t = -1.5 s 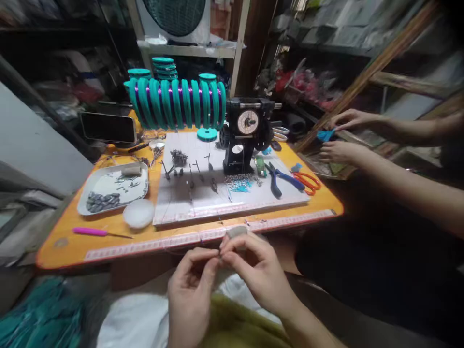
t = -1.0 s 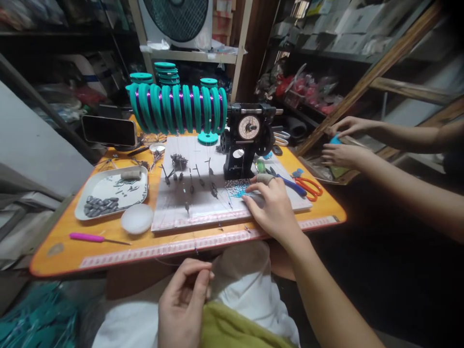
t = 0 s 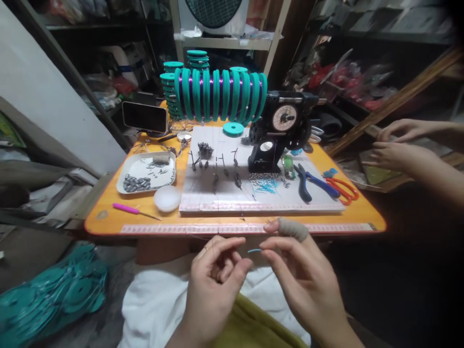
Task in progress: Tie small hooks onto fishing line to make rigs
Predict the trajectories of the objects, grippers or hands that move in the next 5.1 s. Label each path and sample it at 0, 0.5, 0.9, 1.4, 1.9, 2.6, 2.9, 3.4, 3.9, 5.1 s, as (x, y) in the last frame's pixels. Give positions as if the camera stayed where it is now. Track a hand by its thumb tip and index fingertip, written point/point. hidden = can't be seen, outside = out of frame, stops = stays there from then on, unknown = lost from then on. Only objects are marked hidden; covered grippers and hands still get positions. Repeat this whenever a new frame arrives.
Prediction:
thin fishing line rig: (219, 235) (236, 258) (219, 253) (231, 262) (237, 261) (235, 263) (235, 263) (235, 260) (228, 264) (201, 252)
small blue sleeve tube: (254, 250) (250, 253) (247, 255) (243, 258) (244, 255) (242, 257) (242, 257) (237, 261) (231, 264) hidden
left hand: (246, 257)/(246, 246) (237, 261)/(241, 272) (241, 269)/(245, 265) (229, 262)/(227, 269) (231, 263)/(235, 265) (227, 265)/(233, 267) (228, 267)/(234, 269) (227, 263)/(236, 256) (221, 265)/(224, 269) (199, 256)/(202, 253)
right hand: (266, 250)/(262, 249) (245, 263)/(243, 260) (225, 264)/(220, 270) (243, 255)/(246, 255) (242, 257)/(238, 257) (238, 255)/(236, 256) (238, 259)/(236, 260) (236, 259)/(238, 263) (231, 263)/(232, 263) (182, 220)/(170, 216)

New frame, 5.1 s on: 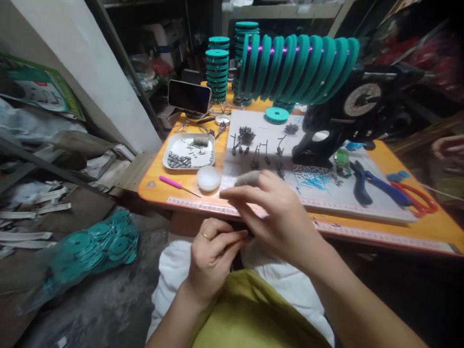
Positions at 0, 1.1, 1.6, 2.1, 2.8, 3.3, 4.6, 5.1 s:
pink-handled needle tool: (178, 187) (304, 228) (308, 235) (307, 239) (302, 229) (307, 232) (276, 249) hidden
thin fishing line rig: (245, 233) (241, 228) (241, 234) (241, 234) (245, 235) (244, 238) (239, 242) (240, 244)
left hand: (242, 237)/(247, 235) (234, 230)/(239, 232) (233, 233)/(239, 234) (236, 235)/(241, 238) (244, 237)/(247, 233) (245, 237)/(248, 237) (230, 238)/(238, 243) (232, 240)/(240, 246)
right hand: (235, 198)/(221, 194) (274, 225)/(275, 225) (273, 232)/(272, 234) (265, 239)/(265, 236) (268, 229)/(265, 233) (272, 232)/(269, 238) (303, 273)/(292, 244) unknown

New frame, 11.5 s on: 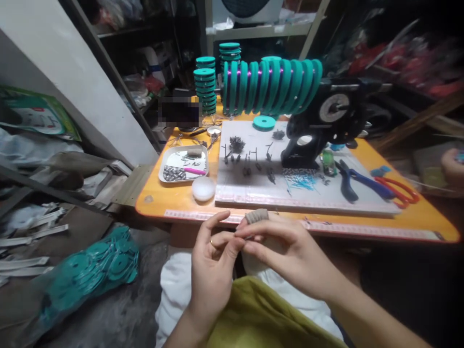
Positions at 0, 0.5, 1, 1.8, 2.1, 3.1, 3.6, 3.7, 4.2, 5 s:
thin fishing line rig: (236, 236) (265, 237) (272, 246) (269, 252) (268, 250) hidden hidden hidden (264, 254) (266, 253)
left hand: (241, 233)/(227, 215) (256, 249)/(259, 237) (260, 252)/(270, 244) (263, 254)/(269, 254) (260, 251)/(266, 252) unknown
right hand: (244, 246)/(237, 236) (277, 237)/(274, 233) (274, 249)/(278, 250) (336, 181)/(334, 179) (330, 182)/(329, 182) (339, 187)/(333, 187) (324, 185)/(320, 186) (324, 185)/(318, 188) (333, 198)/(325, 200) (310, 244)/(305, 240)

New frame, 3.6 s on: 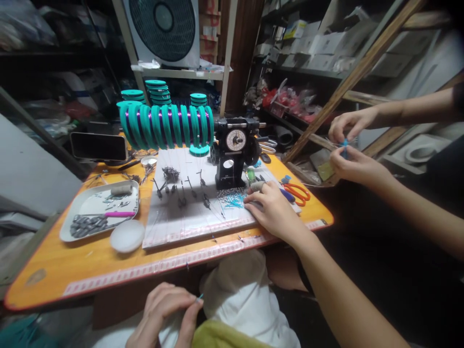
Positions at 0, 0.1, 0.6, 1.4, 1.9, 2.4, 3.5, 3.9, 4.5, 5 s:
thin fishing line rig: hidden hidden (196, 302) (197, 300) (192, 304) (196, 308) (176, 278) (209, 255) (202, 255) (216, 252)
small blue sleeve tube: hidden hidden (199, 297) (200, 296) (195, 299) (199, 304) (171, 283) hidden hidden hidden
right hand: (247, 203)/(244, 205) (246, 203)/(243, 206) (252, 216)/(249, 218) (232, 273)/(226, 272) (210, 288)/(216, 285) (197, 305)/(200, 289) (196, 268)/(189, 273) (231, 250)/(227, 247) (216, 272)/(207, 257) (243, 264)/(236, 244)

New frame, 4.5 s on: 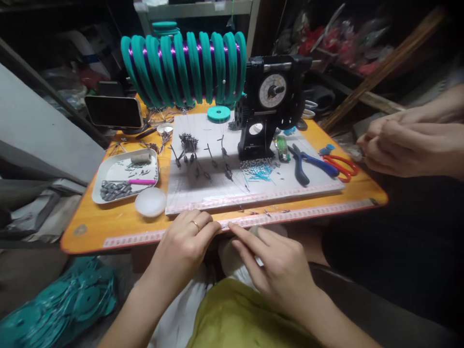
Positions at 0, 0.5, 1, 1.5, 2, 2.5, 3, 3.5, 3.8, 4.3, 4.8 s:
thin fishing line rig: (225, 226) (241, 224) (249, 222) (247, 222) (244, 223) (244, 222) (247, 223) (247, 223) (247, 223) (247, 223) (214, 246)
left hand: (218, 231)/(220, 231) (217, 229)/(223, 230) (223, 229)/(230, 229) (220, 230)/(226, 229) (213, 230)/(219, 230) (215, 230)/(219, 230) (214, 231)/(221, 229) (216, 231)/(223, 229) (215, 231)/(222, 230) (216, 231)/(222, 232) (203, 243)/(210, 244)
right hand: (241, 244)/(231, 228) (271, 238)/(263, 217) (276, 238)/(271, 216) (279, 240)/(272, 216) (277, 240)/(271, 217) (279, 240)/(271, 216) (282, 238)/(273, 217) (280, 240)/(272, 216) (280, 241)/(272, 218) (278, 242)/(274, 216) (225, 248)/(218, 243)

